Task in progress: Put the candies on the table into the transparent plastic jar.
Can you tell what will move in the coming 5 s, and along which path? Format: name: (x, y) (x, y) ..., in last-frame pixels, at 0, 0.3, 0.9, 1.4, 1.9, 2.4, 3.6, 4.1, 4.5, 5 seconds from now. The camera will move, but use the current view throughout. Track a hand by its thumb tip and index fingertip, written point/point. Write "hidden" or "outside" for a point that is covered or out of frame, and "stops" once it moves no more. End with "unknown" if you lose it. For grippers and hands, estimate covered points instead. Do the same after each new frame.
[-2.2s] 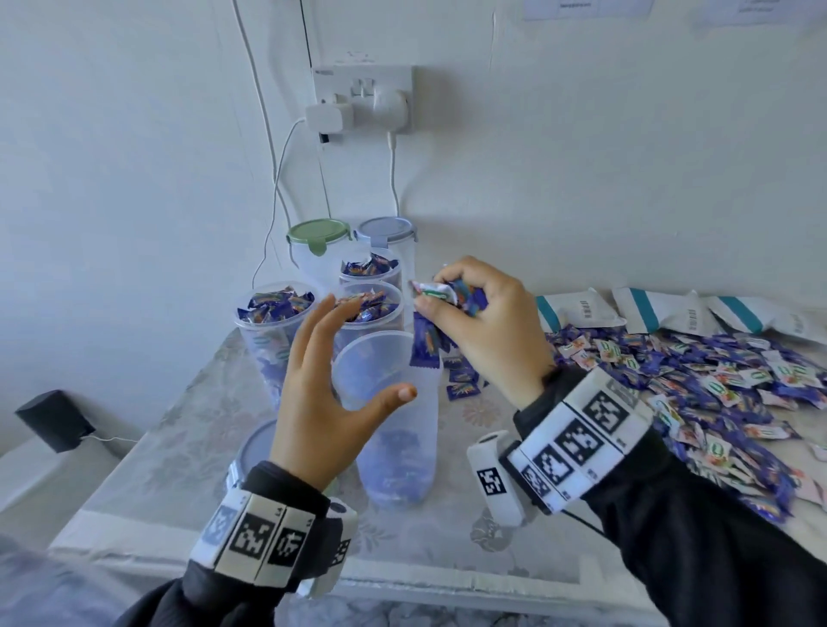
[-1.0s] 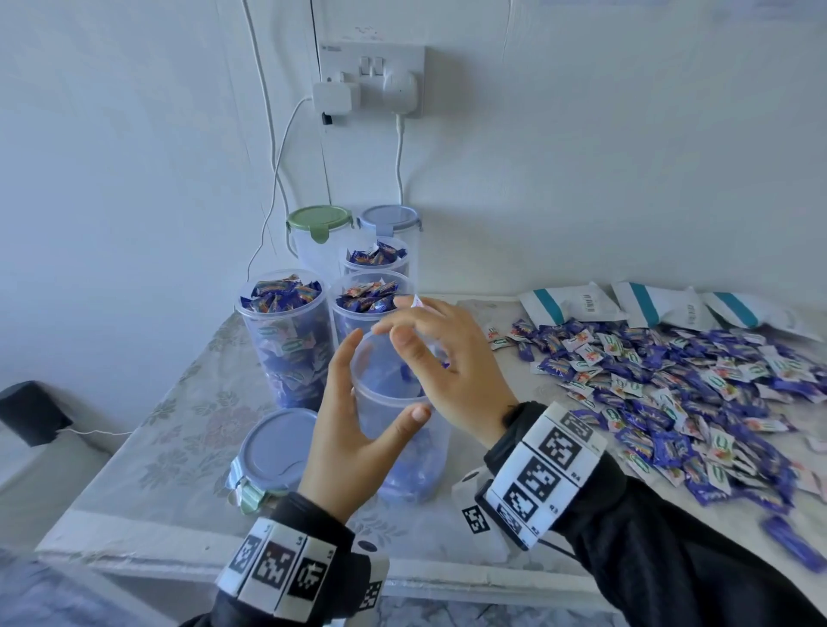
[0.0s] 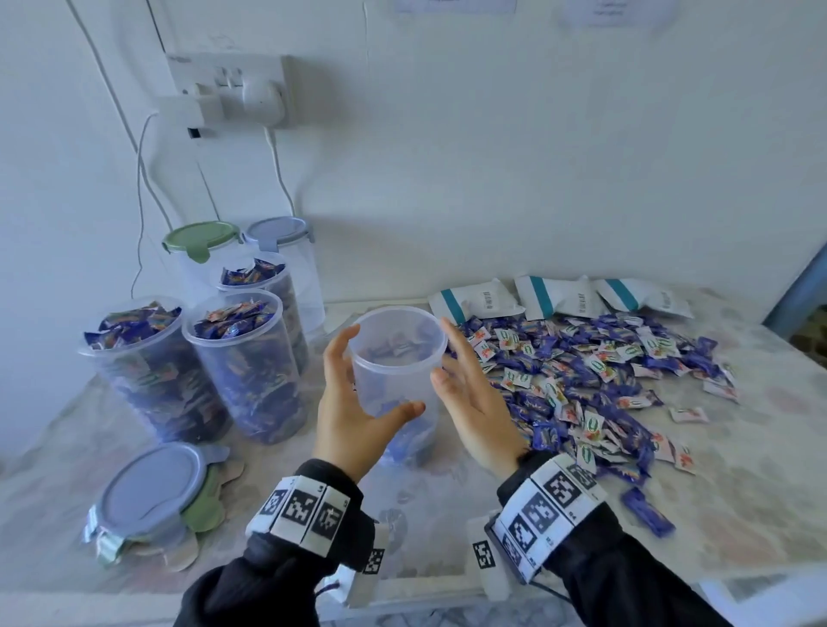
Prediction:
handful of wrapped candies: hidden hidden hidden (544, 416) (535, 394) (458, 240) hidden hidden hidden hidden
handful of wrapped candies: hidden hidden hidden (597, 425) (594, 393) (572, 359) (414, 280) (413, 290) hidden hidden
left hand: (427, 410)/(362, 328) (456, 397)/(387, 346) (591, 467)/(544, 384) (574, 449)/(548, 406) (548, 400)/(533, 389) (469, 248)/(467, 226) (449, 357)/(380, 298) (450, 359)/(386, 295) (445, 356)/(353, 294) (600, 510)/(506, 443)
right hand: (431, 370)/(438, 317) (502, 396)/(502, 353) (597, 461)/(568, 388) (596, 464)/(568, 409) (578, 400)/(570, 388) (553, 363)/(545, 347) (375, 303)/(384, 304) (365, 290)/(381, 299) (457, 282)/(408, 286) (614, 512)/(619, 441)

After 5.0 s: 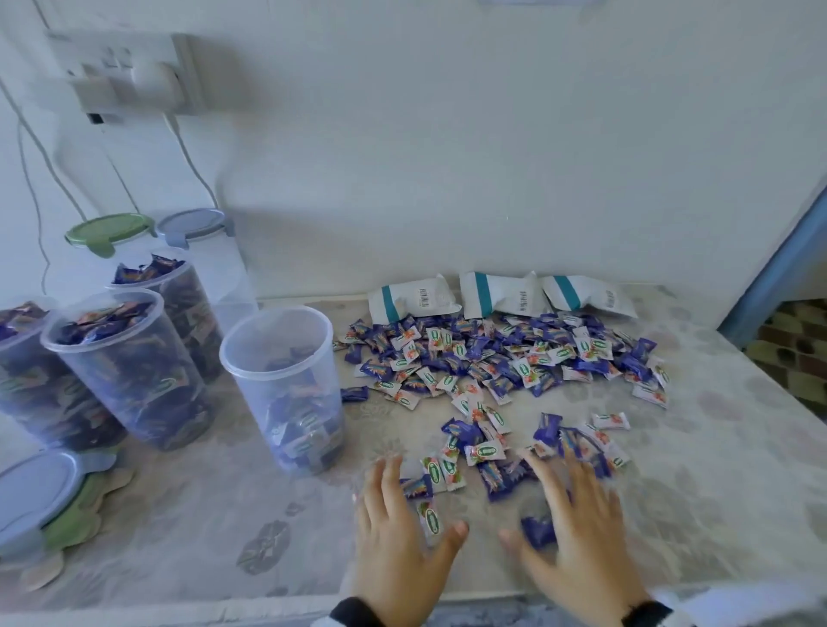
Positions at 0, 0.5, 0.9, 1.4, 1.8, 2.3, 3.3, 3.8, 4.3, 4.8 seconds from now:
handful of wrapped candies: (433, 478) (433, 478) (502, 471) (504, 479) (498, 482) (489, 481) (273, 337) hidden hidden hidden
handful of wrapped candies: (543, 459) (574, 460) (569, 481) (562, 490) (559, 501) (559, 488) (494, 392) (293, 293) (262, 269) hidden
left hand: (474, 531)/(404, 453) (524, 487)/(457, 421) (534, 489)/(486, 427) (526, 492)/(509, 463) (517, 494)/(509, 478) (499, 507)/(503, 475) (314, 323)/(300, 305) (291, 367)/(256, 300) (297, 368)/(247, 299) (293, 375)/(247, 299)
right hand: (497, 530)/(520, 453) (562, 466)/(570, 409) (569, 445)/(580, 408) (548, 500)/(523, 452) (539, 514)/(527, 471) (561, 493)/(553, 476) (470, 394)/(473, 375) (271, 310)/(284, 297) (242, 230)/(245, 255) (268, 281)/(244, 296)

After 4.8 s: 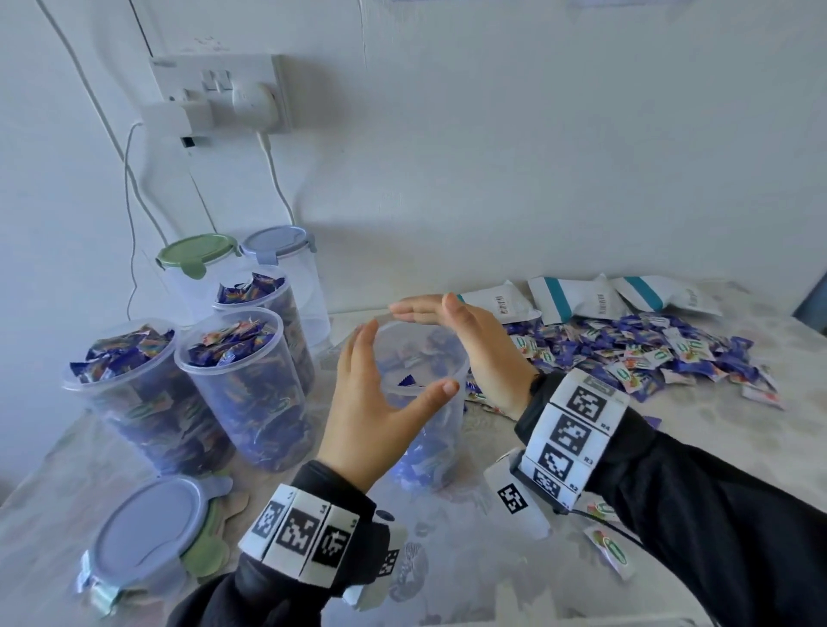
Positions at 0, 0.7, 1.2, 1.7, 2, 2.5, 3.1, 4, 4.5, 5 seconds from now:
handful of wrapped candies: hidden hidden (538, 369) (539, 353) (518, 286) (435, 328) hidden hidden hidden hidden
handful of wrapped candies: hidden hidden (618, 362) (616, 342) (586, 318) (530, 292) (424, 305) (430, 293) hidden hidden
left hand: (456, 388)/(381, 312) (561, 371)/(506, 332) (562, 393)/(533, 355) (546, 352)/(530, 352) (532, 284)/(525, 280) (463, 327)/(430, 323) (468, 370)/(369, 319) (466, 373)/(373, 317) (468, 358)/(448, 310) (545, 387)/(504, 352)
right hand: (447, 291)/(390, 309) (616, 347)/(621, 316) (613, 385)/(592, 347) (600, 356)/(589, 343) (565, 333)/(559, 321) (512, 306)/(498, 304) (404, 339)/(389, 326) (406, 276)/(392, 291) (484, 296)/(453, 298) (580, 400)/(552, 362)

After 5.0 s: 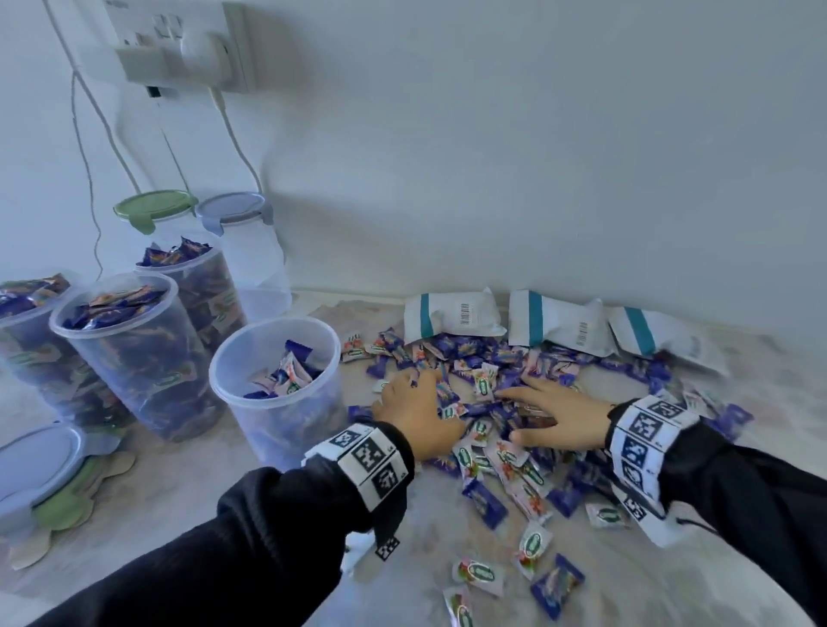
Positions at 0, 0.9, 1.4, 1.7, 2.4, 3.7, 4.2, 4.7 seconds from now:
handful of wrapped candies: (439, 398) (464, 416) (436, 361) (293, 322) hidden hidden hidden hidden
handful of wrapped candies: (514, 414) (521, 447) (511, 363) (446, 311) (264, 290) hidden hidden hidden
handful of wrapped candies: hidden hidden hidden hidden hidden (482, 468) (522, 503) (519, 476)
handful of wrapped candies: hidden hidden hidden hidden hidden (552, 489) (565, 523) (547, 476)
left hand: (463, 418)/(437, 369) (454, 458)/(467, 412) (443, 365)/(447, 357) (305, 325)/(305, 325) (292, 395)/(254, 307) (498, 510)/(472, 416) (517, 528)/(524, 462) (493, 484)/(506, 468)
right hand: (500, 441)/(493, 390) (501, 467)/(493, 438) (479, 371)/(477, 361) (420, 318)/(427, 319) (235, 290)/(244, 282) (556, 472)/(543, 430) (542, 568)/(536, 465) (540, 491)/(527, 470)

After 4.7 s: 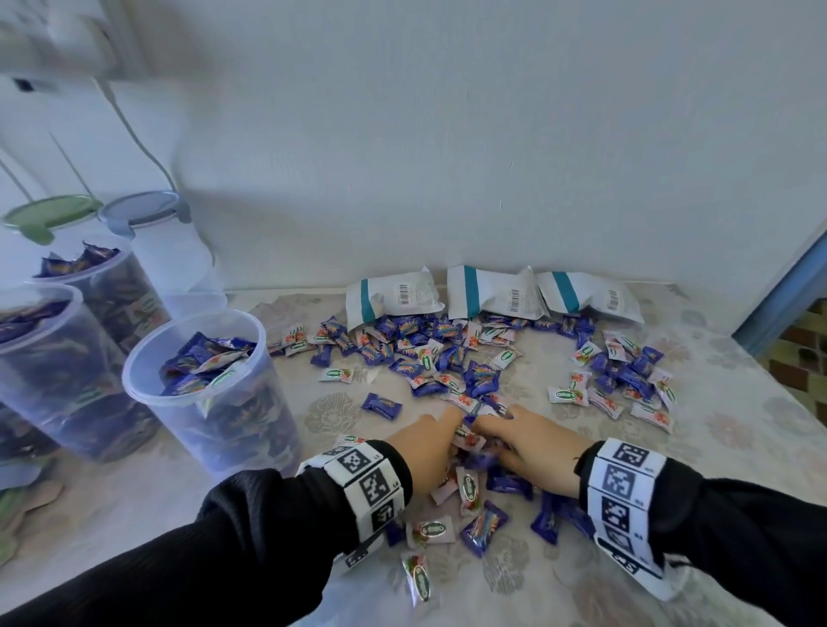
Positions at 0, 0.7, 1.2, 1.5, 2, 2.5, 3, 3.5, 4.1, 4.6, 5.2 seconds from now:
open transparent plastic jar: (217, 398) (217, 398) (217, 398) (217, 398) (196, 418) (197, 418) (189, 410) (91, 259) outside outside outside
handful of wrapped candies: (463, 437) (230, 252) hidden hidden hidden hidden hidden hidden hidden hidden hidden
handful of wrapped candies: (488, 433) (409, 319) (231, 277) (185, 290) (178, 364) hidden hidden hidden hidden hidden hidden
left hand: (439, 449)/(451, 432) (233, 261)/(217, 264) (193, 377)/(155, 288) (177, 397)/(165, 314) (148, 408)/(153, 313) (162, 405)/(149, 321) (176, 402)/(167, 301) (37, 272)/(73, 146) outside outside outside
right hand: (482, 447)/(470, 430) (389, 325)/(388, 332) (188, 282)/(195, 281) (122, 316)/(129, 285) (159, 339)/(168, 353) (202, 351)/(191, 316) (149, 380)/(191, 304) (76, 237)/(94, 156) outside (70, 269)/(78, 236) (6, 262)/(96, 231)

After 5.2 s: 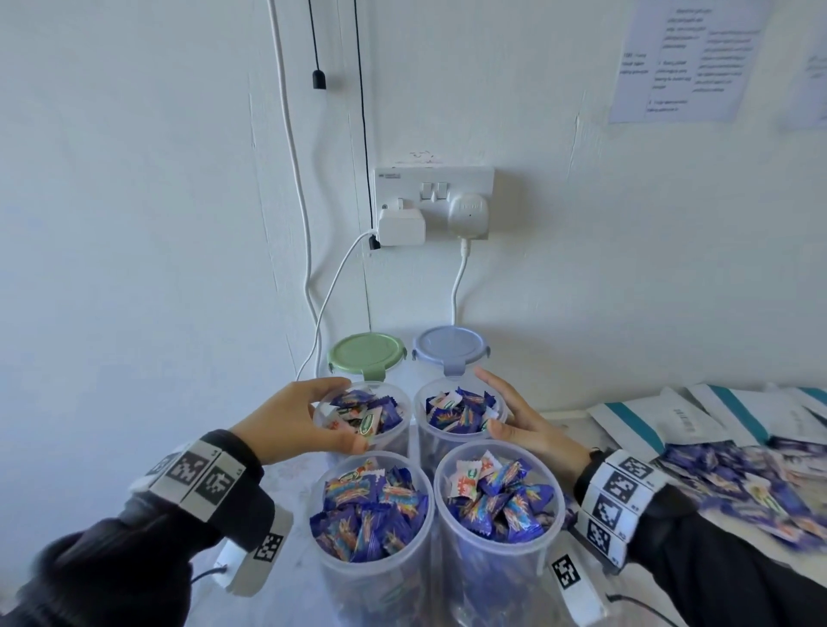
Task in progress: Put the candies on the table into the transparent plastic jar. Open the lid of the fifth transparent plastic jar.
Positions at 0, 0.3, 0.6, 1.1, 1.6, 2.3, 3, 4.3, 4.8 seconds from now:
open transparent plastic jar: (366, 429) (369, 431) (379, 430) (373, 430) (368, 429) (380, 432) (388, 432) stops
empty transparent jar with blue lid: (450, 366) (450, 366) (450, 366) (450, 366) (450, 368) (458, 370) (524, 368) outside outside
left hand: (364, 452)/(360, 377) (365, 451)/(366, 381) (372, 446)/(378, 378) (358, 439)/(369, 386) (370, 450)/(374, 389) (379, 449)/(389, 385) (383, 444)/(375, 375) outside outside
right hand: (483, 423)/(468, 376) (490, 419)/(476, 375) (496, 423)/(481, 373) (482, 350)/(490, 328) (457, 365)/(457, 334) (466, 360)/(467, 334) (542, 350)/(547, 313) outside outside

